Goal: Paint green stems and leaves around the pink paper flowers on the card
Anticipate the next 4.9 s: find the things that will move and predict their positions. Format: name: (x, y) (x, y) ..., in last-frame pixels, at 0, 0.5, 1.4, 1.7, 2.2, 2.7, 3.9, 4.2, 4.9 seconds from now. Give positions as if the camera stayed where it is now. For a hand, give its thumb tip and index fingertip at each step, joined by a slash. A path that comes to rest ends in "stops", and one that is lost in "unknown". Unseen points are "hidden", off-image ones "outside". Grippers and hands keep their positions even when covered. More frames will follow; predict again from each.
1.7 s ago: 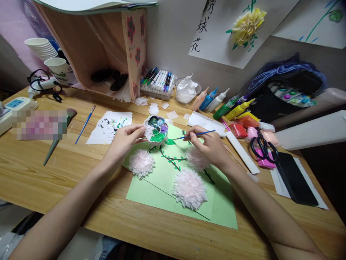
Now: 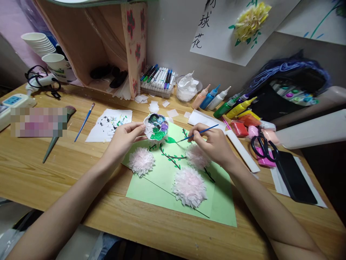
thin blue paintbrush: (197, 134) (222, 130) (203, 142) (212, 138) (200, 133) stops
left hand: (150, 125)/(150, 127) (151, 126)/(151, 128) (154, 129)/(155, 131) (153, 128)/(154, 129) (151, 126)/(151, 128) stops
right hand: (194, 132)/(190, 138) (214, 125)/(204, 128) (195, 142)/(187, 143) (205, 135)/(197, 137) (196, 134)/(191, 138) (193, 135)/(188, 139) (197, 133)/(194, 138) (195, 132)/(191, 137) (195, 135)/(190, 141)

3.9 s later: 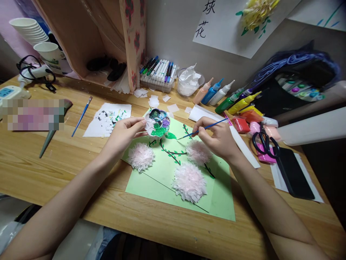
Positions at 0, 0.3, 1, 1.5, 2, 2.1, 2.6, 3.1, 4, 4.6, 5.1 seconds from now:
thin blue paintbrush: (202, 129) (201, 128) (200, 130) (201, 130) (201, 130) (201, 129) (200, 130) (199, 130) (198, 131) (197, 132) (222, 127)
right hand: (199, 128)/(195, 134) (197, 127)/(192, 132) (196, 130)/(191, 136) (197, 128)/(191, 135) (196, 129)/(192, 135) (197, 129)/(192, 134) (194, 129)/(189, 135) (193, 129)/(188, 135) (192, 130)/(187, 136) (191, 131)/(186, 136) (223, 119)/(208, 128)

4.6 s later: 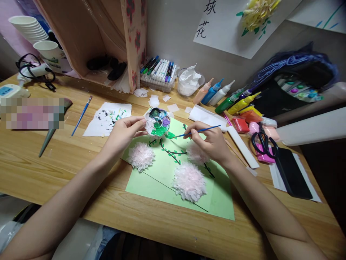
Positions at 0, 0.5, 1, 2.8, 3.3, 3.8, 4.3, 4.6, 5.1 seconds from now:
small flower-shaped paint palette: (158, 122) (159, 125) (161, 127) (118, 107) (128, 103) (137, 100) stops
thin blue paintbrush: (197, 131) (223, 127) (206, 140) (212, 106) (211, 117) (215, 116) (250, 113) (266, 110) (312, 117)
green card with pink paper flowers: (172, 157) (172, 157) (172, 157) (172, 157) (172, 157) (172, 157) (174, 159) (179, 158) (195, 140)
left hand: (150, 120)/(149, 122) (152, 122)/(152, 124) (154, 123)/(155, 127) (110, 102)/(113, 105) unknown
right hand: (191, 131)/(186, 136) (223, 119)/(209, 127) (196, 138)/(187, 143) (228, 106)/(225, 104) (225, 117)/(225, 114) (230, 117)/(229, 113) (256, 114)/(259, 109) (277, 111)/(277, 107) (321, 112)/(306, 114)

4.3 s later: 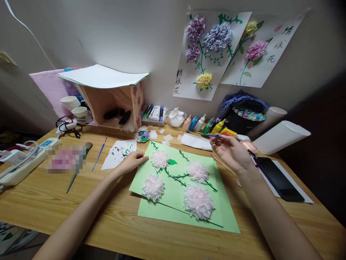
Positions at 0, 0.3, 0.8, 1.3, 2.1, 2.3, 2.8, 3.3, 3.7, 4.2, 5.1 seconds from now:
thin blue paintbrush: (216, 136) (223, 134) (237, 137) (188, 167) (179, 172) (178, 173) (178, 172) (179, 173) (182, 171) (180, 172) (181, 174)
green card with pink paper flowers: (176, 180) (179, 177) (188, 160) (186, 159) stops
left hand: (151, 158)/(143, 163) (151, 157)/(147, 162) (160, 157)/(158, 162) (152, 158)/(151, 164) (155, 166)/(158, 166) stops
right hand: (220, 137)/(220, 134) (229, 134)/(227, 132) (239, 135)/(233, 136) (184, 167)/(179, 170) (176, 172)/(170, 173) (176, 173)/(170, 174) (175, 172)/(170, 173) (176, 172)/(172, 176) (179, 170)/(175, 174) (176, 170)/(171, 173) (177, 172)/(173, 176)

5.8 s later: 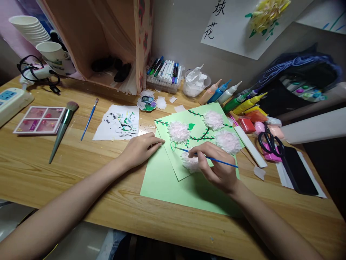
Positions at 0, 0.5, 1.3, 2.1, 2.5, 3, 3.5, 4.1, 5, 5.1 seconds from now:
small flower-shaped paint palette: (146, 103) (146, 103) (153, 108) (161, 124) (153, 118) (153, 118) (153, 119) (153, 119) (164, 130) (165, 130)
thin blue paintbrush: (205, 157) (251, 119) (260, 127) (212, 138) (206, 153) (197, 154) (197, 154) (199, 155) (204, 147) (206, 147)
left hand: (161, 144)/(165, 143) (133, 102)/(134, 107) (144, 104)/(140, 109) (153, 120)/(147, 124) (143, 117)/(139, 120) (144, 117)/(140, 120) (144, 118)/(140, 120) (144, 118)/(140, 120) (157, 128)/(151, 131) (158, 128)/(151, 132)
right hand: (198, 154)/(190, 158) (237, 115)/(217, 116) (240, 126)/(226, 125) (201, 138)/(195, 139) (196, 151)/(191, 155) (189, 152)/(185, 156) (190, 152)/(186, 157) (192, 154)/(190, 159) (194, 148)/(186, 148) (194, 147)/(187, 147)

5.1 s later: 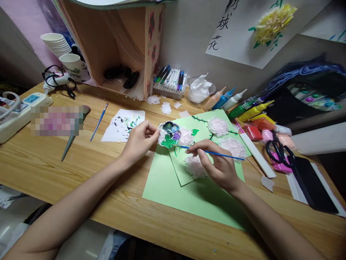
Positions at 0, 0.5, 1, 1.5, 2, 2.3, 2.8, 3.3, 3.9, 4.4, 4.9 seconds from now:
small flower-shaped paint palette: (169, 134) (163, 127) (162, 127) (163, 127) (163, 127) (163, 127) (164, 128) (168, 133) (164, 129) stops
thin blue paintbrush: (209, 152) (217, 150) (203, 154) (203, 156) (203, 158) (209, 157) (220, 148) (211, 149) (206, 157) (204, 157) (210, 154)
left hand: (162, 132)/(156, 135) (155, 125)/(150, 128) (154, 125)/(150, 127) (153, 125)/(149, 127) (154, 125)/(150, 127) (153, 125)/(150, 127) (155, 126)/(151, 129) (160, 130)/(155, 133) (156, 127)/(151, 129) stops
right hand: (197, 151)/(190, 152) (207, 149)/(201, 154) (196, 153)/(191, 156) (197, 154)/(194, 159) (195, 157)/(192, 163) (199, 155)/(195, 161) (212, 147)/(203, 149) (203, 148)/(195, 149) (198, 156)/(193, 162) (198, 156)/(194, 162) (201, 153)/(197, 159)

